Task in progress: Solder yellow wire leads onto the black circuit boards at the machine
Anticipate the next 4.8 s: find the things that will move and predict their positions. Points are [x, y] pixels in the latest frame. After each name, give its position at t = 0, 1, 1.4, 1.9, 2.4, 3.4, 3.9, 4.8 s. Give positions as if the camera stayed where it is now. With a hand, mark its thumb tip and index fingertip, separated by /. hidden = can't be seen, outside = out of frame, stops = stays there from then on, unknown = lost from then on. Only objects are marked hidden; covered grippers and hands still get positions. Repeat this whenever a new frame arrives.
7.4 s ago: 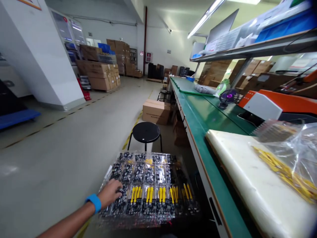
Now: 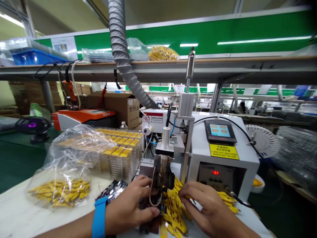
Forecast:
yellow wire lead: [178, 192] [167, 198] [166, 200] [167, 201] [167, 201] [167, 202] [167, 200] hidden
left hand: [156, 212]/[164, 198] [154, 219]/[161, 196] [154, 219]/[159, 194] [153, 220]/[160, 193] [152, 218]/[160, 195] [152, 220]/[158, 193] [150, 218]/[157, 193] [145, 218]/[152, 195]
right hand: [187, 197]/[180, 202] [176, 202]/[167, 202] [176, 206]/[165, 203] [180, 206]/[167, 202] [179, 204]/[166, 201] [179, 205]/[167, 203] [184, 203]/[169, 199] [216, 195]/[213, 199]

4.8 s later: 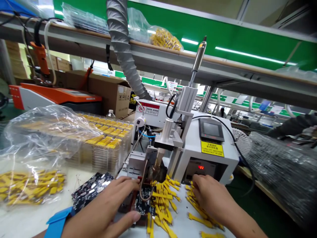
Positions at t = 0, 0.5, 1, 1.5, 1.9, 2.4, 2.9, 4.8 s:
black circuit board: [144, 204] [144, 204] [146, 197] [148, 194] [149, 195] [149, 194] [149, 194] [146, 196]
yellow wire lead: hidden [171, 185] [158, 190] [156, 194] stops
left hand: [133, 212]/[142, 189] [137, 220]/[145, 191] [141, 201]/[140, 194] [140, 200]/[147, 189] [135, 205]/[155, 191] [139, 204]/[149, 187] [140, 201]/[158, 192] [137, 204]/[145, 183]
right hand: [199, 187]/[196, 191] [178, 186]/[173, 189] [167, 193]/[156, 192] [166, 198]/[154, 197] [162, 198]/[152, 196] [167, 197]/[155, 196] stops

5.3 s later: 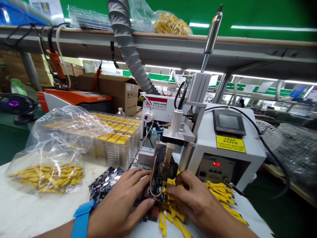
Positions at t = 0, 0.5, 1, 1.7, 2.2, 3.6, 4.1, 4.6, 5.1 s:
yellow wire lead: hidden hidden hidden hidden hidden [172, 187] [168, 189] stops
left hand: [149, 199]/[157, 177] [152, 198]/[159, 178] [153, 197]/[160, 177] [87, 208]/[116, 180] unknown

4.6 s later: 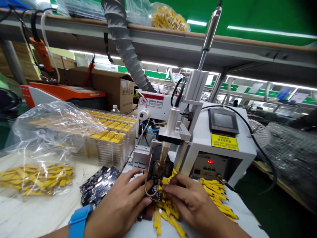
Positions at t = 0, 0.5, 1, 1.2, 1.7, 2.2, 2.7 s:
left hand: [148, 196]/[157, 183] [148, 195]/[159, 184] [136, 204]/[159, 188] [147, 196]/[163, 187] [149, 196]/[157, 183] [148, 196]/[155, 180] [147, 197]/[155, 181]

